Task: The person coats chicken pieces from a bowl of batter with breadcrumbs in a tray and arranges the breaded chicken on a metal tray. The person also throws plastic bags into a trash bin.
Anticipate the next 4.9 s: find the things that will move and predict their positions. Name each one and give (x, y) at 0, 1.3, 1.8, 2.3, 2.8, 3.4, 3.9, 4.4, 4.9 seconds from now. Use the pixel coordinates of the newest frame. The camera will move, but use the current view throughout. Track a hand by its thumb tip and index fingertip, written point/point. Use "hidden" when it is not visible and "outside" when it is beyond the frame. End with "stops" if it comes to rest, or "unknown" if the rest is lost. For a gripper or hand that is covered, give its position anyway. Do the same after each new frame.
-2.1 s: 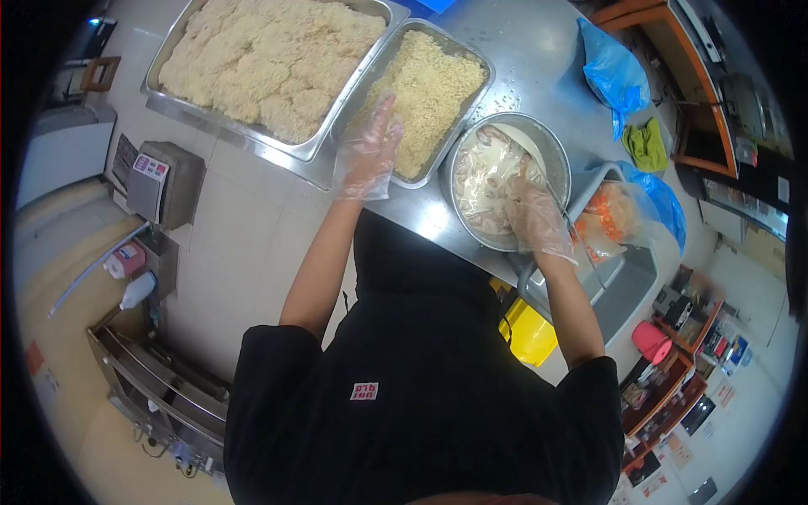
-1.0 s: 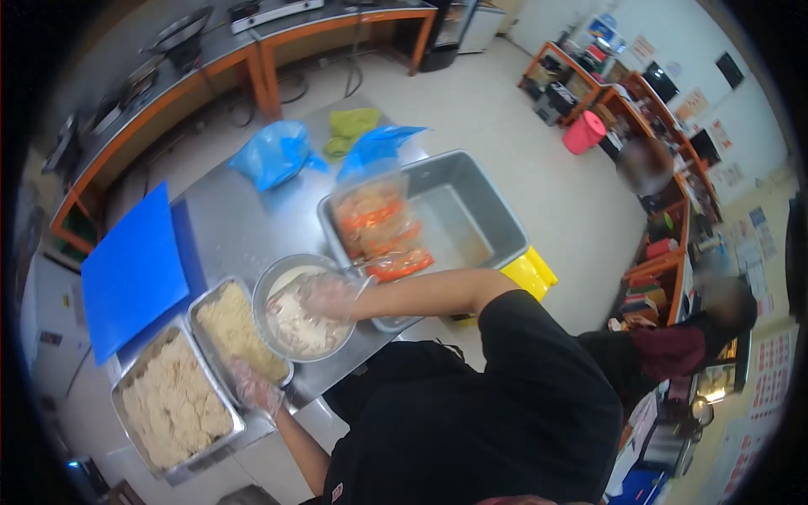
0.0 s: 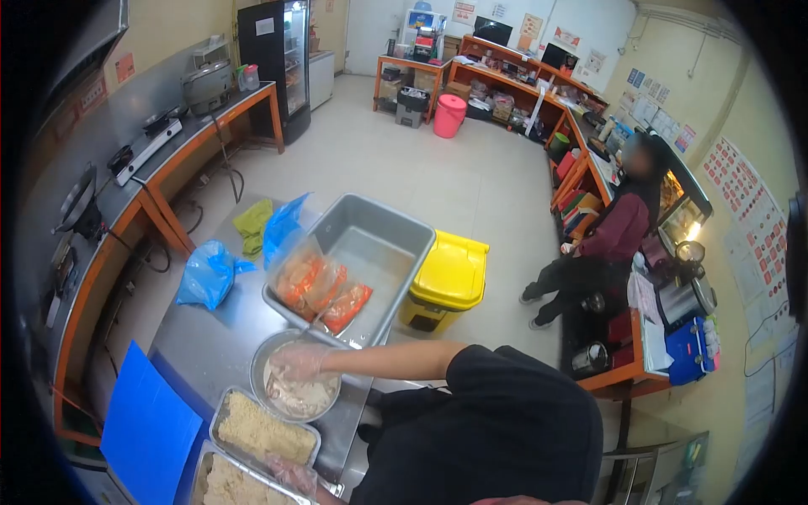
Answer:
left hand: (273, 462)/(258, 457) outside outside outside unknown
right hand: (286, 376)/(275, 363) (274, 371)/(254, 395) outside unknown

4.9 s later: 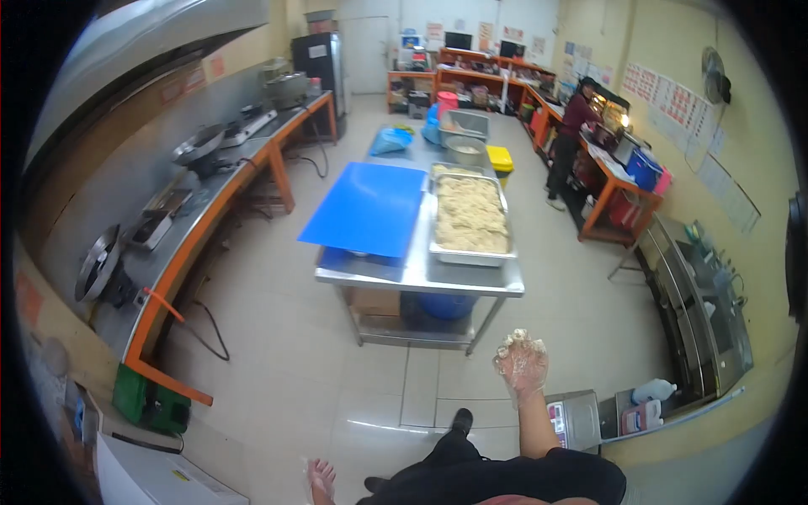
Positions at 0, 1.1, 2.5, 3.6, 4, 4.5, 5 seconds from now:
chicken piece: hidden hidden hidden hidden (454, 167) (456, 148) (463, 148)
left hand: (308, 459)/(317, 458) (546, 224)/(546, 232) (483, 158)/(473, 162) (471, 173)/(463, 176) stops
right hand: (539, 340)/(522, 335) (640, 238)/(637, 237) (523, 115)/(518, 118) (467, 149)/(464, 150) (465, 154)/(460, 155) (467, 134)/(461, 133) (473, 133)/(467, 132)

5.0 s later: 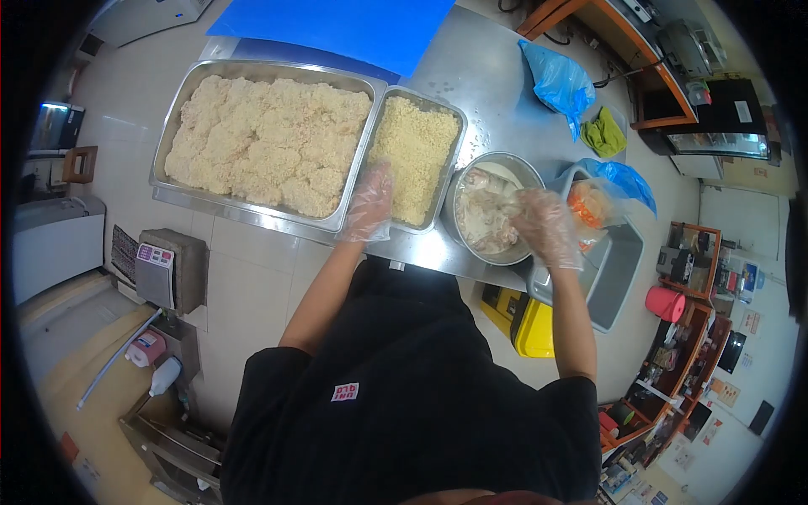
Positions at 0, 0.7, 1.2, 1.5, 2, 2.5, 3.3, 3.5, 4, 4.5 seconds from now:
chicken piece: (505, 206) (513, 199) (518, 193) (511, 193) (471, 129) (409, 159) (409, 159) hidden hidden hidden
left hand: (389, 182)/(386, 162) (464, 147)/(458, 124) (414, 220)/(402, 182) (408, 210)/(378, 172) (420, 214)/(366, 171) (409, 220)/(369, 177) (406, 190)/(387, 165) (396, 203)/(384, 175) (416, 179)/(392, 158) (436, 137)/(396, 116)
right hand: (517, 219)/(520, 198) (530, 214)/(539, 194) (531, 211)/(541, 188) (532, 209)/(542, 187) (493, 144)/(495, 119) (470, 188)/(471, 170) (490, 195)/(486, 178) stops

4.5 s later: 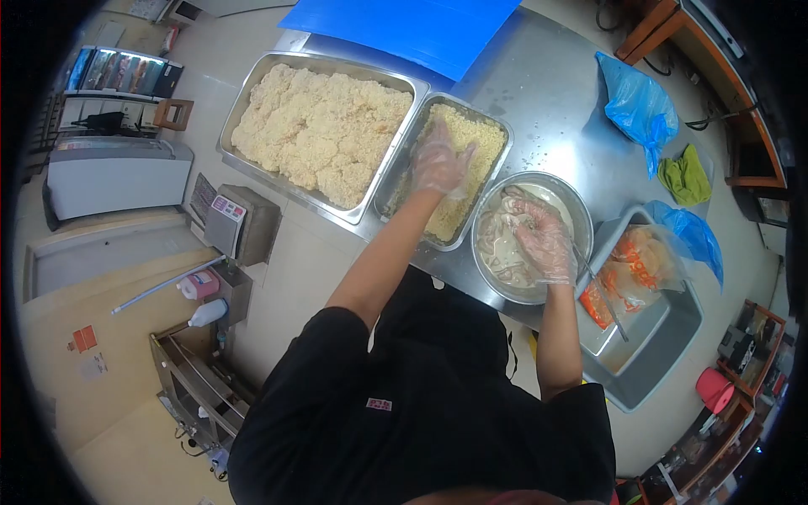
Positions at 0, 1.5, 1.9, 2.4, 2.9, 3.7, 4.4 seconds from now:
chicken piece: hidden hidden hidden hidden hidden (482, 137) (437, 165)
left hand: (475, 147)/(438, 120) (465, 170)/(436, 132) (447, 201)/(435, 178) (484, 149)/(463, 117) (453, 186)/(464, 155) (484, 165)/(492, 130) (454, 167)/(447, 153)

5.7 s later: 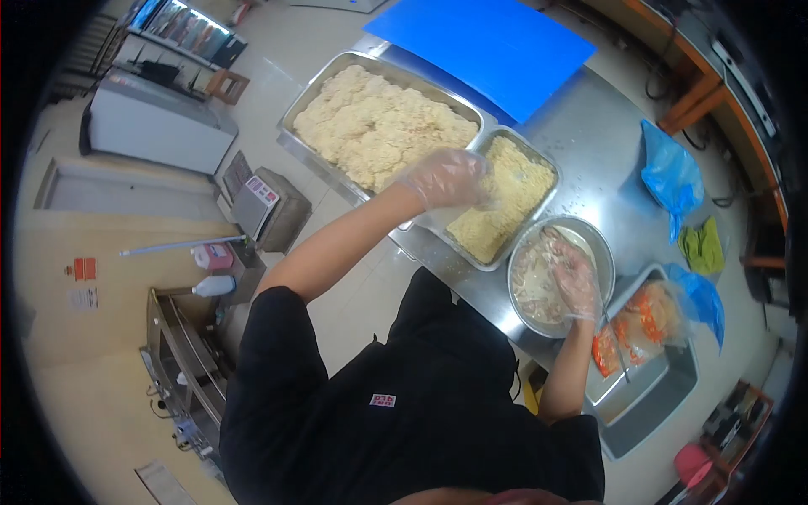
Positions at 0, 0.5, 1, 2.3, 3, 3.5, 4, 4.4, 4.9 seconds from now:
chicken piece: (481, 189) (363, 76) hidden hidden hidden hidden hidden hidden hidden
chicken piece: hidden hidden hidden (558, 291) (573, 291) (560, 290) (583, 280) (571, 265) (561, 283)
left hand: (493, 202)/(481, 170) (389, 61)/(371, 48) (388, 88)/(388, 71) (462, 210)/(471, 195) (466, 213)/(468, 195) (465, 212)/(470, 198) (470, 217)/(473, 206) (469, 217)/(472, 207) (486, 229)/(493, 217)
right hand: (553, 261)/(556, 246) (555, 258)/(558, 244) (562, 271)/(566, 255) (545, 291)/(553, 276) (570, 295)/(577, 272) (541, 293)/(548, 283) (564, 286)/(572, 265) (561, 259)/(567, 248) (544, 291)/(551, 276)

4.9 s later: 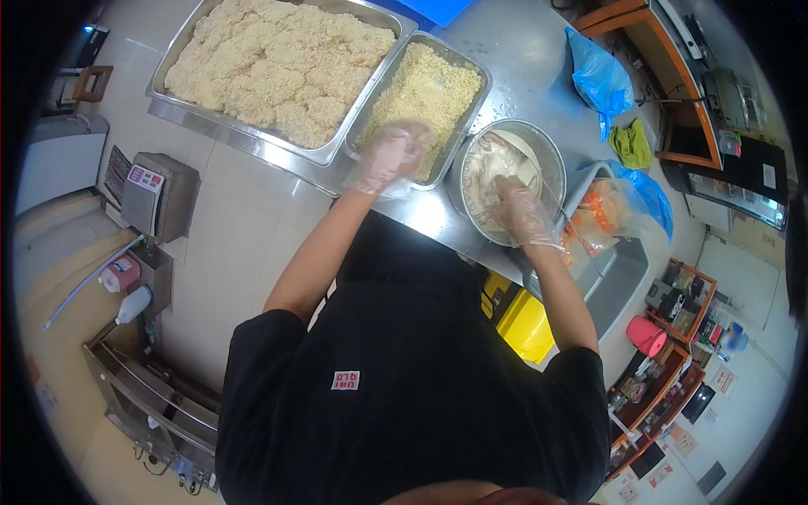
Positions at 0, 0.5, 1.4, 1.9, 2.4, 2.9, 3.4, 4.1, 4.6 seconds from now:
chicken piece: (502, 188) (512, 191) (550, 172) (535, 168) (495, 78) (433, 95) hidden hidden hidden
left hand: (421, 144)/(426, 129) (451, 125)/(444, 93) (434, 162)/(431, 126) (417, 153)/(395, 108) (424, 160)/(384, 103) (419, 151)/(396, 121) (415, 146)/(401, 108) (425, 135)/(412, 102) (422, 116)/(416, 93)
right hand: (500, 200)/(502, 183) (516, 205)/(523, 179) (576, 186)/(583, 172) (557, 180)/(561, 159) (510, 79)/(522, 68) (511, 158)/(509, 139) (512, 167)/(512, 149) stops

